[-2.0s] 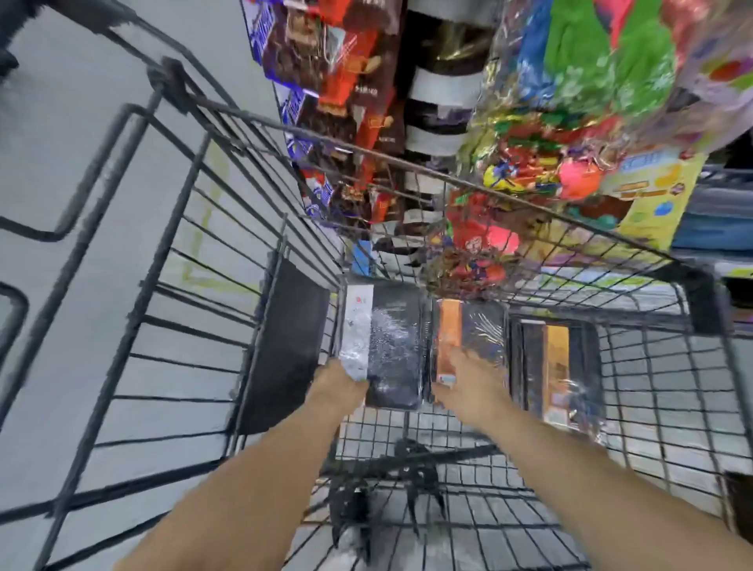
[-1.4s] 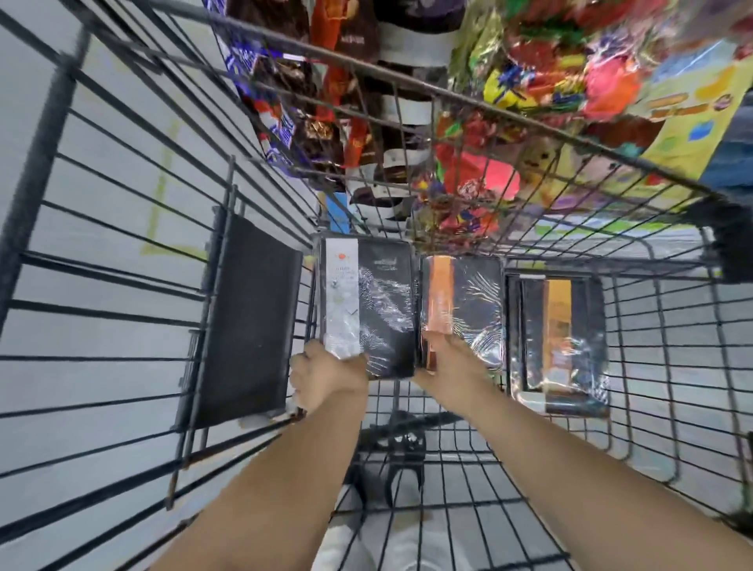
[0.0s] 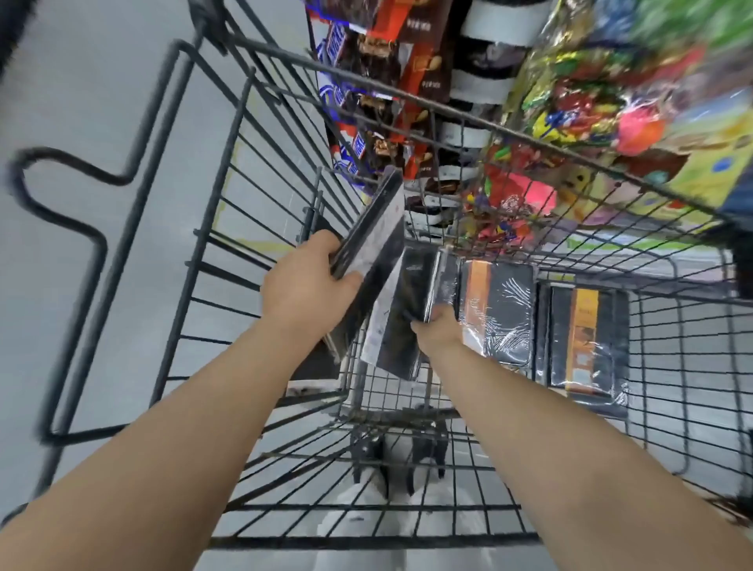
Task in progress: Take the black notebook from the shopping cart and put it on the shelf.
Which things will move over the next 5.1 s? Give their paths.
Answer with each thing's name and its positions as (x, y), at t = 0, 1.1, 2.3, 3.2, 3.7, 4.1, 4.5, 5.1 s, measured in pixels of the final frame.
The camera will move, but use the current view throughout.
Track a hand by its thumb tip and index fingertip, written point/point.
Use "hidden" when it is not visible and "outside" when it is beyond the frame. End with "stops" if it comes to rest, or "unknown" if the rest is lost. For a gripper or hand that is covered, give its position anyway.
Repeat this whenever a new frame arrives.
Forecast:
black notebook with white band: (367, 261) outside outside outside outside outside outside outside
black notebook with white band: (406, 312) hidden outside outside outside outside hidden hidden
left hand: (359, 265)/(341, 254) outside outside outside outside outside outside outside
right hand: (412, 320)/(431, 315) outside outside outside outside outside outside outside

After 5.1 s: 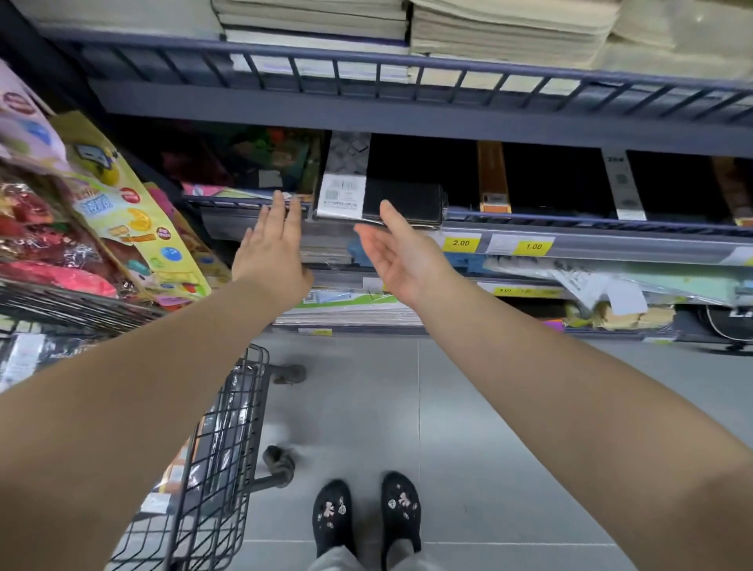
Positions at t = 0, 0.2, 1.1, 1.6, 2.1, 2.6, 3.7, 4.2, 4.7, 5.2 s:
black notebook with white band: (380, 188) (387, 176) (394, 166) stops
black notebook with white band: (38, 357) (38, 357) (38, 357) (38, 357) (38, 357) (21, 401) outside outside outside outside
black notebook with white band: hidden hidden hidden hidden hidden hidden outside (10, 397) outside outside
left hand: (305, 265)/(290, 192) (309, 267)/(291, 191) (68, 516)/(24, 425) outside outside outside outside outside outside outside
right hand: (378, 203)/(373, 220) (372, 199)/(372, 213) (155, 451)/(195, 378) outside outside outside/(27, 377) outside/(24, 421) outside/(64, 402) outside/(23, 422) outside

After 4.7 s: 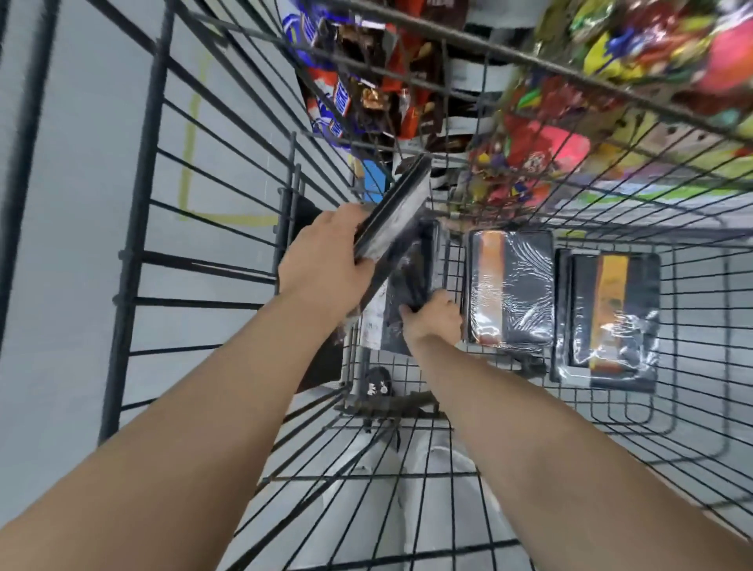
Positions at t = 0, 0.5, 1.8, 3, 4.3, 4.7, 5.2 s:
black notebook with white band: (388, 230) (472, 256) outside outside outside outside outside
black notebook with white band: (402, 288) (582, 387) outside outside outside hidden hidden
left hand: (369, 250)/(367, 215) (504, 280)/(488, 214) outside outside outside outside outside
right hand: (402, 304)/(434, 302) (571, 356)/(594, 356) outside outside outside outside outside

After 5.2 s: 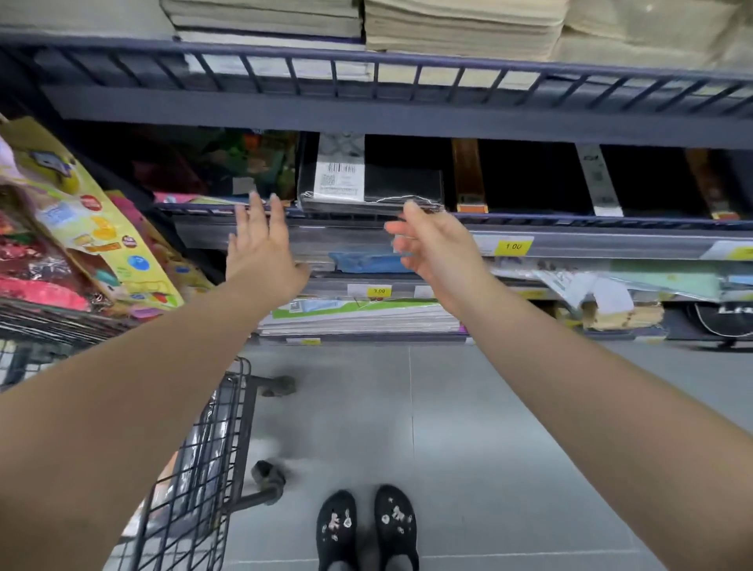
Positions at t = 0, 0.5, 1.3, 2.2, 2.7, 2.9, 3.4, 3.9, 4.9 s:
black notebook with orange band: (81, 414) (81, 414) (81, 414) (81, 414) (74, 420) (63, 425) outside outside outside
black notebook with orange band: hidden hidden hidden hidden hidden hidden (17, 422) outside hidden
left hand: (303, 264)/(270, 195) (309, 275)/(271, 202) outside outside (65, 441)/(48, 435) (38, 441)/(16, 440) outside outside outside
right hand: (407, 204)/(398, 221) (378, 212)/(378, 244) (80, 544)/(130, 406) (38, 502)/(88, 427) (90, 459)/(123, 414) (71, 472)/(110, 430) (32, 469)/(94, 424) (4, 485)/(45, 476) outside

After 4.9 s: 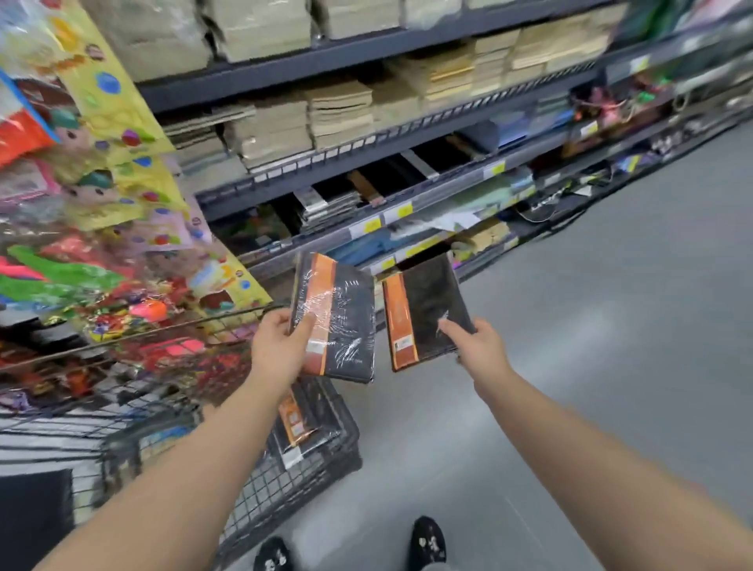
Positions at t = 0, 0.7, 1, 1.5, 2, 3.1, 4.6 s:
black notebook with orange band: (335, 318) (397, 259) (401, 252) (404, 253) (407, 260) (399, 193) (380, 184)
black notebook with orange band: (426, 311) (470, 205) (452, 180) (404, 174) (392, 173) (394, 158) hidden
left hand: (311, 317)/(306, 324) (388, 244)/(377, 250) (394, 234)/(384, 237) (396, 236)/(385, 238) (400, 251)/(390, 250) (381, 214)/(377, 207) (370, 309)/(334, 293)
right hand: (441, 320)/(445, 328) (478, 221)/(482, 232) (460, 197)/(464, 206) (408, 186)/(413, 188) (395, 183)/(406, 189) (424, 196)/(427, 199) (390, 274)/(368, 252)

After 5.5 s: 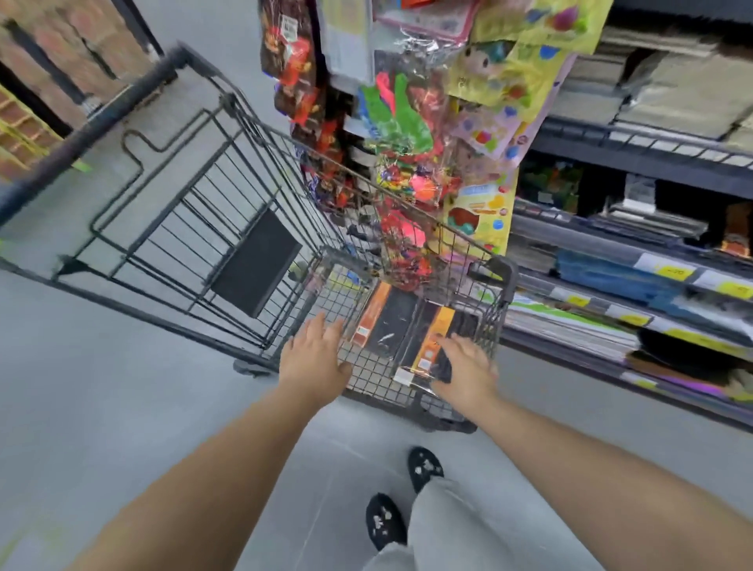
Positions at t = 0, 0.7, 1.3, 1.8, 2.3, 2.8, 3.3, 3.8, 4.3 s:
black notebook with orange band: (385, 319) (385, 319) (387, 320) (367, 319) (330, 280) (322, 281) (339, 252) (491, 315) (632, 340)
black notebook with orange band: hidden hidden hidden (398, 296) (386, 317) (368, 311) (386, 291) (599, 400) outside
left hand: (349, 359)/(338, 314) (352, 305)/(343, 293) (372, 329)/(357, 321) (337, 310)/(332, 311) (307, 265)/(306, 270) (298, 264)/(298, 266) (324, 231)/(313, 241) (470, 294)/(452, 289) (641, 319)/(613, 314)
right hand: (431, 380)/(438, 332) (400, 316)/(415, 299) (394, 327)/(404, 318) (371, 329)/(386, 321) (356, 328)/(387, 327) (346, 325)/(374, 336) (370, 305)/(387, 313) (569, 425)/(580, 449) outside

